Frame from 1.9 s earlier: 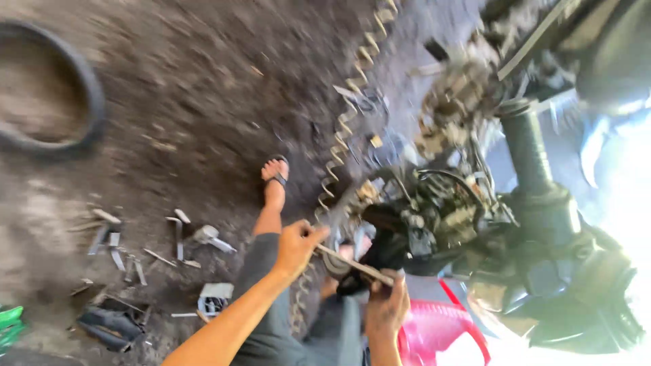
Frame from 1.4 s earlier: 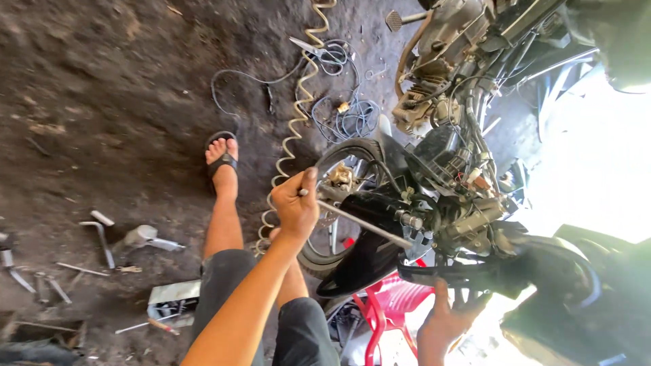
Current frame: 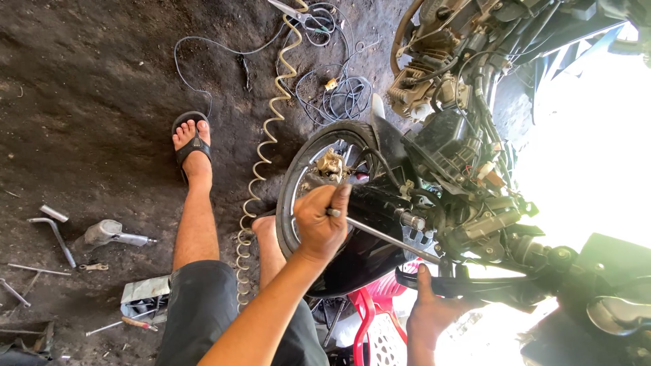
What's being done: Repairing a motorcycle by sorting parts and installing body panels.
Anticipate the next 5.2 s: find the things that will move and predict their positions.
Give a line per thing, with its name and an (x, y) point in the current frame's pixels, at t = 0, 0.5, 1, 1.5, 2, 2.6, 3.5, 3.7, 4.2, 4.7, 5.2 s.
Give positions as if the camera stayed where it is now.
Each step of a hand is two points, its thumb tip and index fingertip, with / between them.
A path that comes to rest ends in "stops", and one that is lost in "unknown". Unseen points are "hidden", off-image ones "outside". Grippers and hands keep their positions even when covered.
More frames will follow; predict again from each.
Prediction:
metal T-handle socket wrench: (378, 235) (392, 232) (393, 226) (406, 225) (409, 231) (414, 230) (432, 243) (422, 241) (411, 228) (410, 234) (407, 233)
left hand: (347, 183)/(332, 207) (375, 179)/(354, 203) (349, 203)/(379, 186) (386, 172)/(399, 168) (399, 214)/(399, 229) (401, 179)/(421, 179) (416, 219)/(410, 240) (407, 233)/(396, 255) (397, 205)/(387, 169) (371, 224)/(386, 209) (357, 222)/(381, 210)
right hand: (421, 268)/(487, 292) (420, 267)/(487, 296) (419, 262)/(480, 272) (428, 260)/(474, 264) (426, 257)/(469, 257) (429, 259)/(459, 259) (430, 258)/(467, 257) (428, 255)/(456, 256) (425, 256)/(445, 258) (424, 258)/(478, 274) (422, 259)/(481, 280)

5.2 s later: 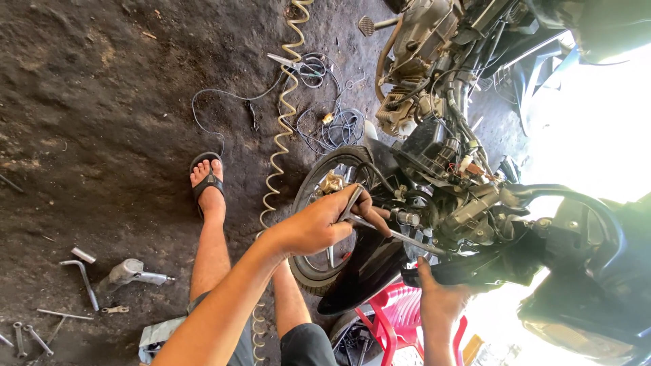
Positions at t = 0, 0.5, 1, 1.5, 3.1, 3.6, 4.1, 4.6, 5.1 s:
metal T-handle socket wrench: (391, 233) (392, 236) (367, 204) (384, 215) hidden outside outside outside outside
left hand: (345, 228)/(364, 214) (364, 202)/(369, 218) (321, 186)/(332, 205) (303, 199)/(311, 222) (492, 248)/(484, 237) (511, 254)/(506, 243) (505, 252)/(502, 246) (507, 249)/(503, 245) (510, 249)/(507, 246)
right hand: (420, 260)/(482, 275) (418, 263)/(490, 282) (411, 271)/(486, 289) (410, 271)/(480, 289) unknown

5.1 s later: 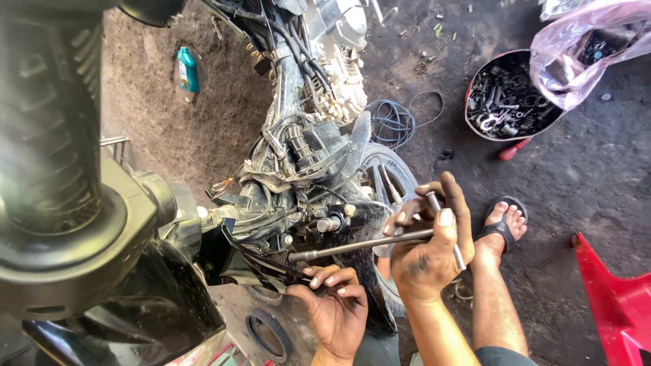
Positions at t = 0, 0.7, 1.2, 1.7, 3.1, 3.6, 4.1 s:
metal T-handle socket wrench: (374, 243) (360, 267) (562, 247) (571, 235) (482, 145) stops
left hand: (287, 291)/(306, 276) (273, 309)/(295, 290) (306, 285)/(324, 277) (307, 304)/(267, 286) unknown
right hand: (450, 212)/(447, 173) (441, 225)/(432, 190) (638, 242)/outside (582, 241)/(591, 242) (578, 258)/(590, 245) (598, 212)/(612, 200) (624, 212)/(644, 200)

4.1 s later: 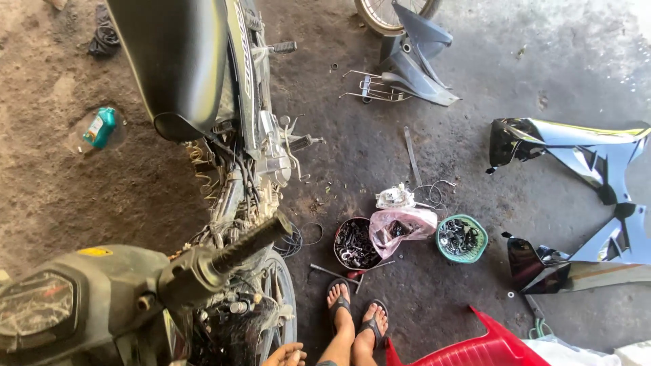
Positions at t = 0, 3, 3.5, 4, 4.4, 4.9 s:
black forked plastic body panel: (425, 33) outside (409, 20) (285, 15) (272, 67) (226, 107)
right hand: (393, 318)/(401, 314) (425, 23)/(427, 15) (387, 87)/(392, 90) (312, 95)/(295, 90) (281, 120)/(277, 117) (246, 137)/(246, 131)

